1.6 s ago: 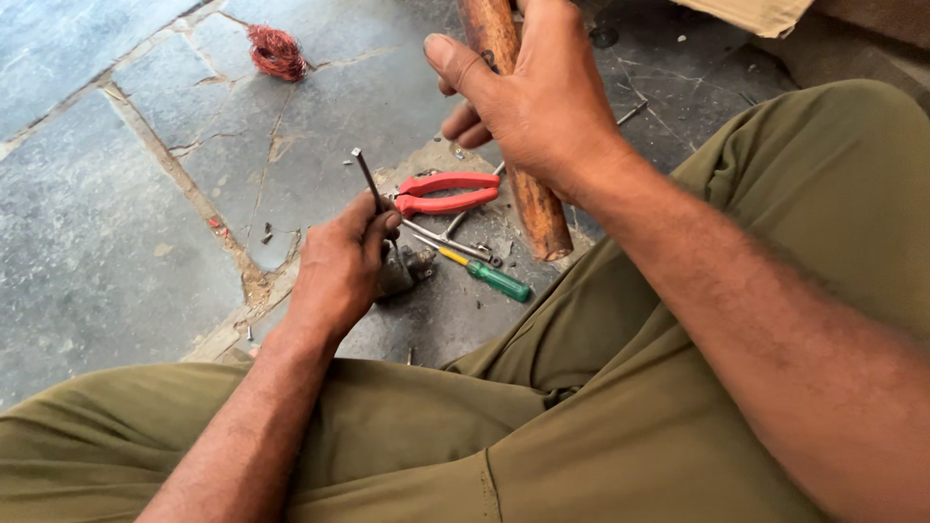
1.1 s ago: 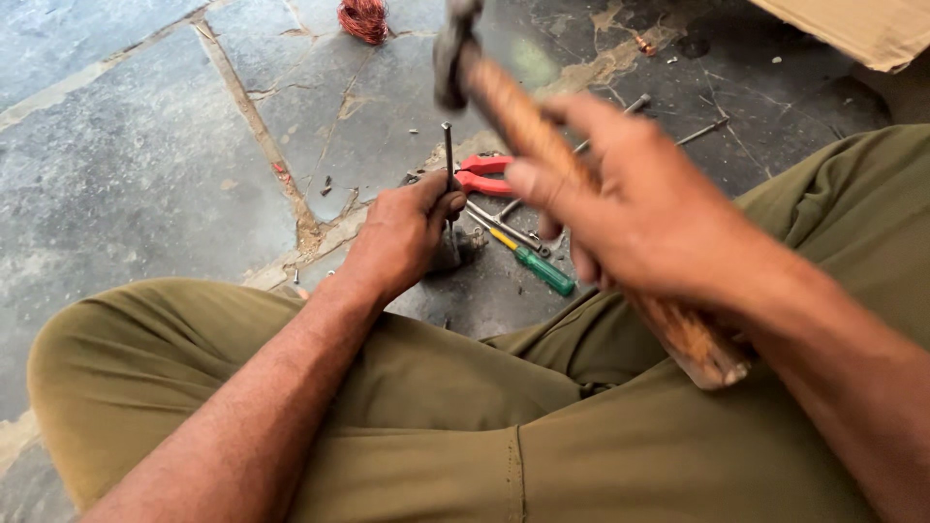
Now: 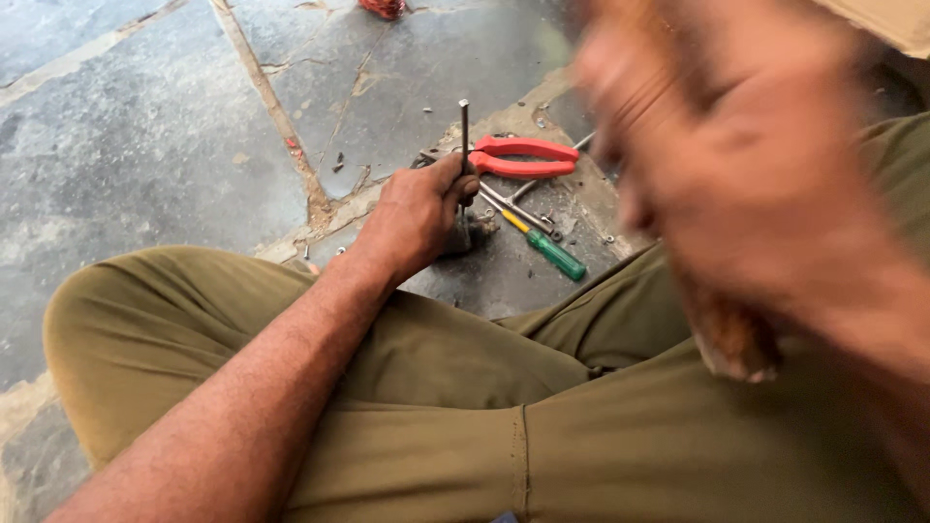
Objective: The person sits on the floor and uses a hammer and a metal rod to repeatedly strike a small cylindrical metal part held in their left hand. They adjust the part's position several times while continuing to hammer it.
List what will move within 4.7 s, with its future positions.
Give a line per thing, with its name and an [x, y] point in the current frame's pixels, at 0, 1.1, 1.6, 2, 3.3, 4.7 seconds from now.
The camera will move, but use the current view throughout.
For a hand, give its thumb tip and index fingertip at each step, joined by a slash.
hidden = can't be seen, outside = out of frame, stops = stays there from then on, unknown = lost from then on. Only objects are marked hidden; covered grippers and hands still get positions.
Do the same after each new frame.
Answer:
ball-peen hammer with wooden handle: [661, 102] [588, 152] [588, 172] [718, 120] [593, 128] [527, 142]
left hand: [471, 180]/[467, 178] [473, 182]/[464, 181] [472, 182]/[464, 182] [470, 184]/[463, 184] [466, 188]/[462, 182] [456, 262]/[452, 212]
right hand: [604, 78]/[617, 13] [547, 170]/[547, 66] [552, 184]/[535, 99] [547, 180]/[543, 99] [541, 131]/[552, 133] [467, 160]/[458, 134]

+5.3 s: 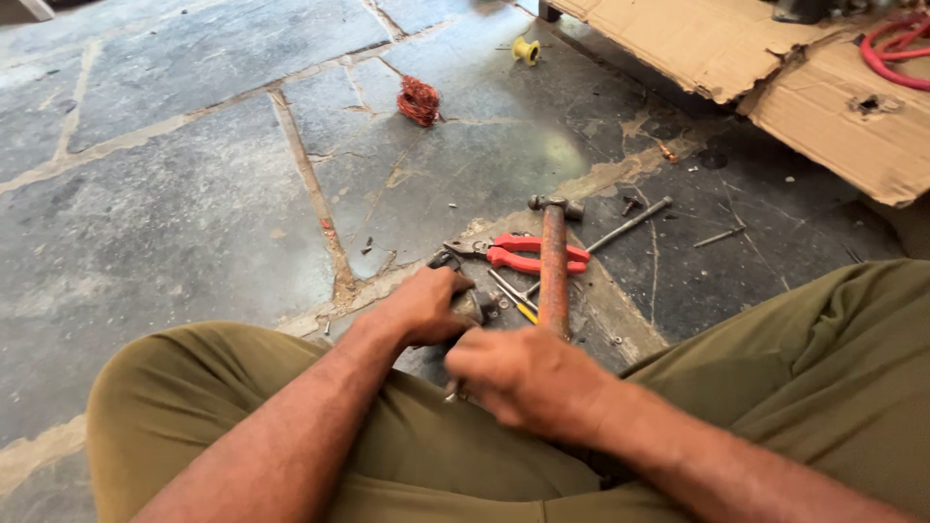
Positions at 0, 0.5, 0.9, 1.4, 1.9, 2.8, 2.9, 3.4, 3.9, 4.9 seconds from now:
ball-peen hammer with wooden handle: [554, 261] [554, 261] [554, 261] [554, 261] [563, 261] [625, 212] [646, 210] [682, 297] [637, 324] [609, 297]
thin metal rod: [456, 384] [518, 269] [509, 271] [484, 226] [475, 245] [479, 260] stops
small cylindrical metal part: [462, 309] [467, 315] [464, 320] [464, 338] stops
left hand: [470, 327]/[466, 302] [471, 346]/[474, 296] [498, 324]/[491, 280] [475, 273]/[476, 272] [485, 274]/[478, 274] [488, 293]/[476, 286] stops
right hand: [468, 379]/[466, 369] [510, 252]/[523, 257] [502, 263]/[509, 258] [511, 264]/[525, 248] [540, 275]/[574, 226] [594, 204]/[588, 205] [620, 200]/[610, 190] [614, 265]/[599, 198] [574, 284]/[565, 190] [592, 293]/[591, 202]

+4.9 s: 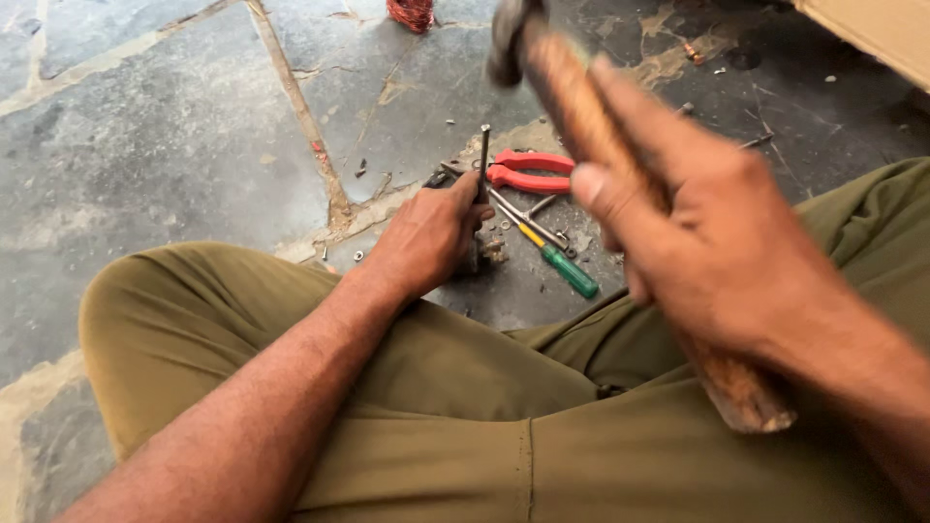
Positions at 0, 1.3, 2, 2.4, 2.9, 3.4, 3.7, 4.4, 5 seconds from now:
ball-peen hammer with wooden handle: [618, 167] [640, 144] [638, 161] [600, 210] [608, 203] [599, 214] [644, 150] [583, 196] [624, 165]
thin metal rod: [482, 174] [455, 170] [466, 178] [474, 180] [470, 181] [467, 184] [458, 176] [468, 183] [466, 178]
right hand: [599, 192]/[603, 84] [605, 142]/[640, 37] [595, 156]/[626, 44] [558, 210]/[568, 102] [571, 205]/[574, 103] [571, 214]/[581, 126] [596, 152]/[602, 59] [552, 217]/[568, 108] [578, 164]/[583, 87]

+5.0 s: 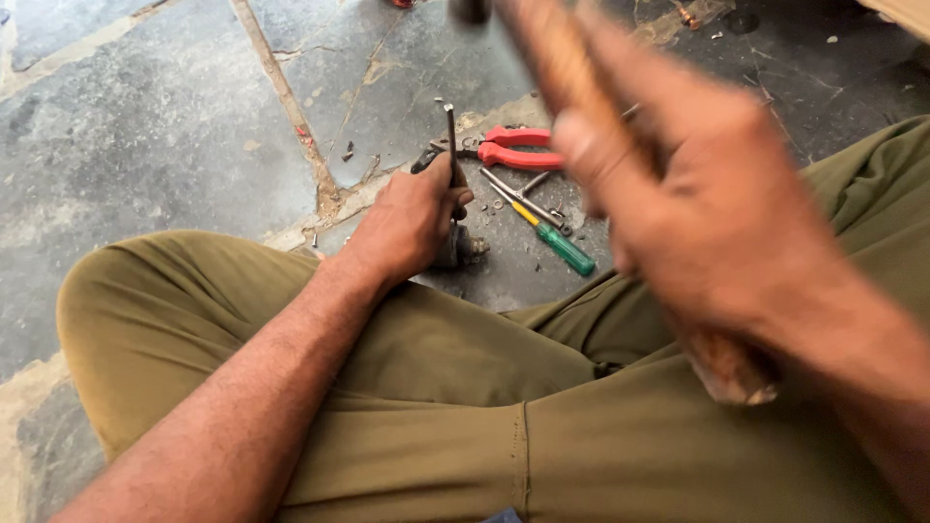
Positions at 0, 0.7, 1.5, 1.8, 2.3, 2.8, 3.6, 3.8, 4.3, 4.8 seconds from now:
ball-peen hammer with wooden handle: [610, 128] [595, 177] [605, 147] [569, 95] [558, 147] [566, 129] stops
thin metal rod: [452, 157] [456, 166] [422, 147] [408, 138] [441, 140] [539, 103] [509, 136] [505, 136] [498, 143] [489, 144]
small cylindrical metal part: [446, 247] [446, 247] [446, 247] [446, 247] [446, 247] [441, 229] [453, 206] [460, 208] [456, 221] [460, 234]
left hand: [466, 191]/[451, 188] [466, 200]/[453, 192] [440, 185]/[432, 189] [428, 167]/[418, 188] [456, 174]/[443, 193] [437, 277]/[442, 213] [470, 239]/[444, 197] [475, 241]/[447, 192] [476, 204]/[460, 171] [475, 196]/[480, 173]
right hand: [562, 131]/[566, 46] [552, 166]/[556, 88] [561, 143]/[564, 83] [535, 100]/[552, 64] [489, 145]/[501, 132] [536, 72]/[518, 116] [492, 107]/[493, 152] [489, 110]/[494, 153] [479, 125]/[486, 168] [484, 125]/[507, 149]

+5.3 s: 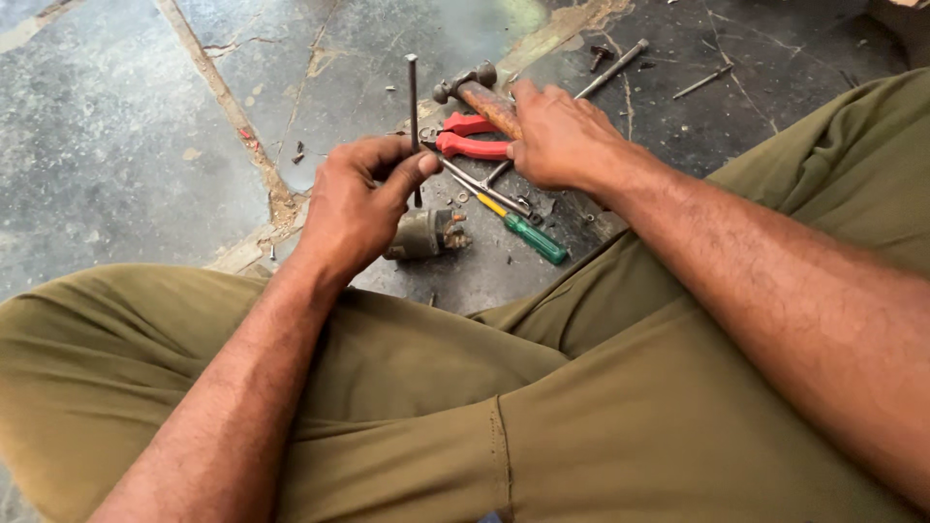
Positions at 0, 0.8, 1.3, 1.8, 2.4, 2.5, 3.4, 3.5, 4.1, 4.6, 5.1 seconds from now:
ball-peen hammer with wooden handle: [523, 128] [537, 107] [600, 151] [590, 196] [771, 167] [589, 229] [617, 192] [611, 191] [602, 189] [606, 186] [570, 223]
thin metal rod: [414, 131] [428, 152] [432, 156] [430, 154] [429, 160] [435, 179] [410, 149] [411, 149] [402, 159] [421, 162] [419, 158]
left hand: [430, 162]/[425, 167] [436, 193]/[422, 186] [437, 196]/[416, 188] [434, 196]/[418, 189] [429, 198]/[418, 187] [412, 201]/[418, 190] [421, 191]/[423, 185] [423, 185]/[423, 179] [422, 188]/[416, 177] [422, 198]/[420, 179] [421, 199]/[417, 183]
right hand: [513, 150]/[529, 101] [503, 56]/[506, 83] [558, 180]/[572, 32] [551, 217]/[566, 86] [611, 165]/outside [558, 250]/[559, 118] [579, 220]/[572, 92] [579, 220]/[574, 95] [573, 217]/[571, 96] [548, 221]/[548, 25] [517, 236]/[527, 83]

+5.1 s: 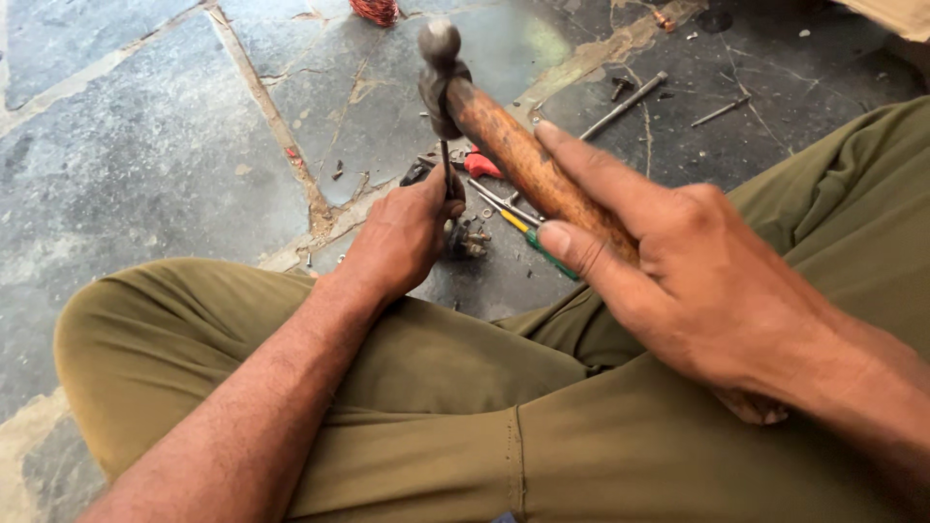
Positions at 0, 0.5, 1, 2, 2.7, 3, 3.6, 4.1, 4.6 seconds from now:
ball-peen hammer with wooden handle: [570, 206] [573, 208] [557, 195] [589, 126] [705, 167] [577, 164] [541, 139] [516, 178] [516, 178]
thin metal rod: [448, 174] [447, 177] [444, 172] [442, 173] [445, 174] [449, 174] [456, 162] [458, 192] [473, 186]
small cylindrical metal part: [446, 241] [446, 241] [446, 241] [446, 241] [446, 241] [446, 241] [441, 234] [444, 239] [428, 183]
left hand: [447, 211]/[445, 197] [455, 206]/[450, 191] [451, 204]/[446, 192] [444, 203]/[442, 192] [450, 204]/[444, 192] [457, 205]/[443, 196] [443, 250]/[450, 203] [457, 279]/[432, 219] [451, 204]/[411, 189]
right hand: [530, 228]/[542, 103] [550, 235]/[554, 125] [544, 225]/[552, 125] [586, 166]/[598, 35] [543, 204]/[539, 72] [541, 188]/[549, 49] [519, 151]/[532, 128] [447, 164]/[458, 167] [497, 198]/[502, 185]

